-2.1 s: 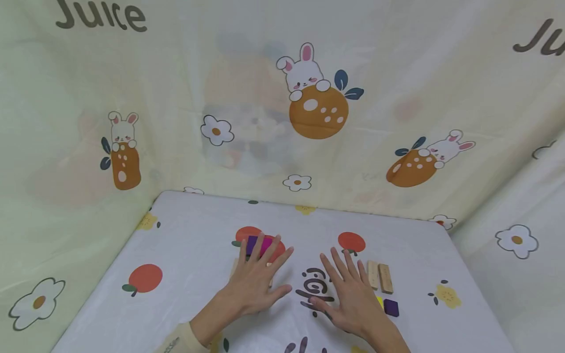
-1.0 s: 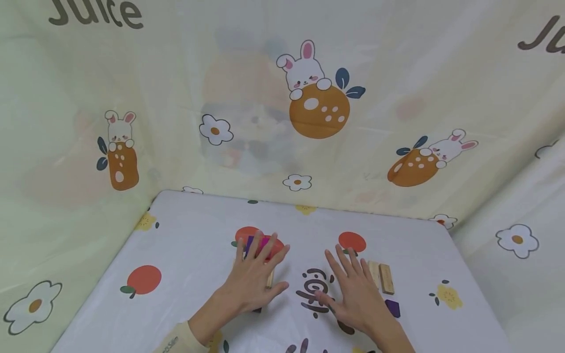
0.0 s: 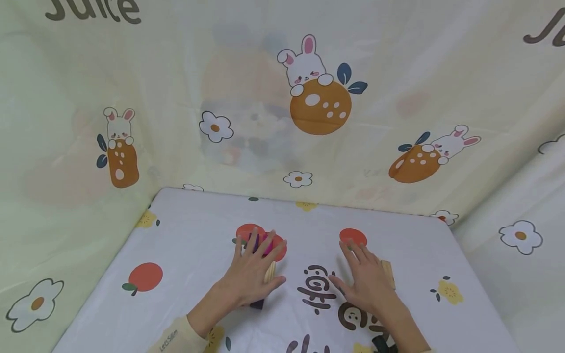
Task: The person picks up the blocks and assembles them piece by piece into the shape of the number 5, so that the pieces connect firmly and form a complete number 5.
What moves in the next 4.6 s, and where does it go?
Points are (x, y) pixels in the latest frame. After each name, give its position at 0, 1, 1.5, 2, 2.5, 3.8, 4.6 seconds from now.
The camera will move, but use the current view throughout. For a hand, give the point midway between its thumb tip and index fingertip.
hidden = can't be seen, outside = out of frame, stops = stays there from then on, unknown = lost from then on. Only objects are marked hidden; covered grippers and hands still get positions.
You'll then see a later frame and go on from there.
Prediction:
pale striped wooden block: (270, 272) (270, 272) (270, 272) (271, 274) (274, 272) (299, 258) (305, 256)
light wooden block: hidden hidden hidden (370, 262) (368, 261) (322, 253) (318, 252)
left hand: (294, 257) (282, 269) (278, 272) (282, 271) (285, 268) (308, 258) (313, 256)
right hand: (344, 255) (373, 263) (377, 263) (378, 262) (376, 262) (331, 253) (327, 251)

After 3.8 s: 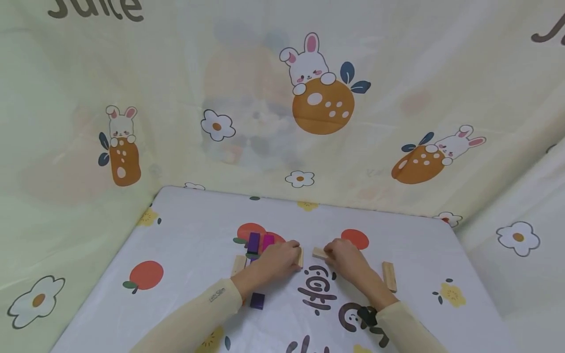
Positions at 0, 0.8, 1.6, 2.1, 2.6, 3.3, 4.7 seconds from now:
long purple block: (252, 262) (252, 262) (252, 262) (254, 266) (256, 271) (255, 272) (296, 290)
left hand: (309, 258) (315, 256) (314, 253) (286, 256) (270, 273) (268, 269) (308, 288)
right hand: (332, 253) (328, 251) (328, 250) (320, 255) (323, 257) stops

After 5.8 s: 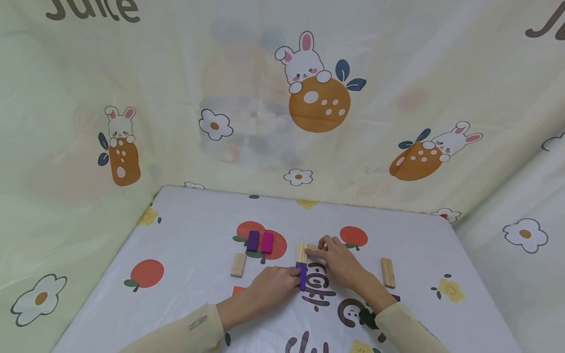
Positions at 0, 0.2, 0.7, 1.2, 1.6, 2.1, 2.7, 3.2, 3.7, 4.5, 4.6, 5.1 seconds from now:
left hand: (309, 280) (310, 278) (310, 277) (308, 277) (309, 277) (310, 256) (317, 256) stops
right hand: (324, 254) (324, 254) (324, 253) (324, 254) (324, 254) (324, 254) (323, 257) (325, 257) (374, 245) (396, 298) stops

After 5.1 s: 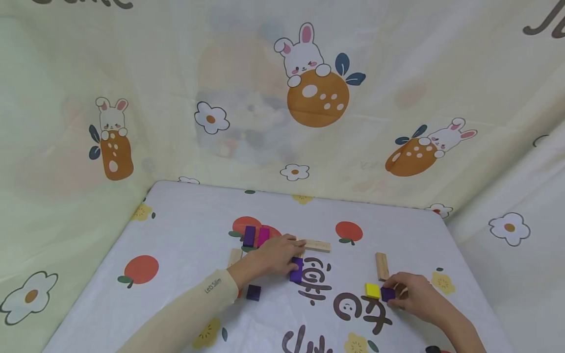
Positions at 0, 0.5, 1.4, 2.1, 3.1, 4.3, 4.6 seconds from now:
small dark purple square block: (388, 293) (385, 259) (339, 248) stops
tan wooden block: (382, 267) (382, 267) hidden hidden (382, 269) (362, 258) (336, 265)
right hand: (392, 292) (389, 261) (344, 248) (340, 248) (385, 252) (368, 253) (344, 264)

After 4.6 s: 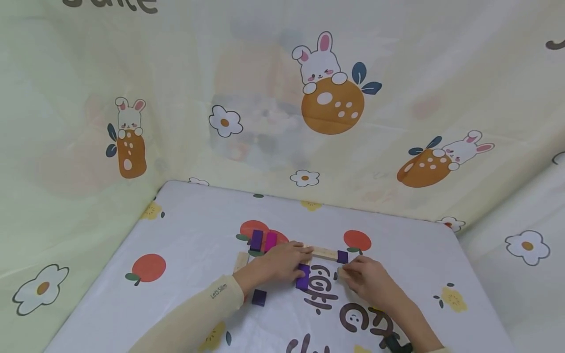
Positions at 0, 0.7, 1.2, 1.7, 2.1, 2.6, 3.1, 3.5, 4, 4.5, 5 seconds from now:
tan wooden block: (343, 274) (324, 284) stops
small yellow square block: (382, 301) (382, 301) (382, 301) (382, 301) (382, 301) (382, 301) (380, 300) (378, 299) (376, 298) (357, 289) (347, 286)
right hand: (352, 273) (330, 283) (337, 281) (332, 281) (332, 282) (332, 282) (356, 274) (376, 296) (377, 296) (359, 289) (349, 286)

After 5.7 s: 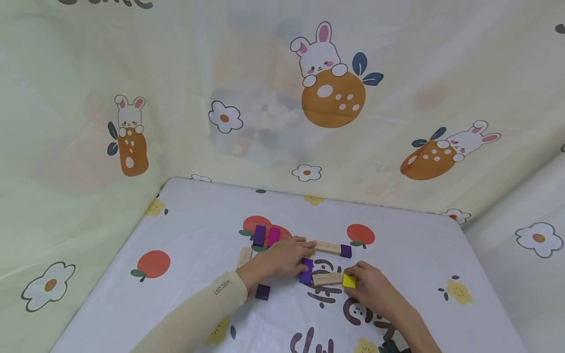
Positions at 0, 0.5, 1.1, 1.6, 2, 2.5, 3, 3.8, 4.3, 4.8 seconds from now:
light wooden block: (245, 257) (245, 257) (245, 257) (245, 257) (245, 257) (247, 255) (247, 253) (308, 298) (320, 318) (330, 314)
right hand: (351, 280) (357, 265) stops

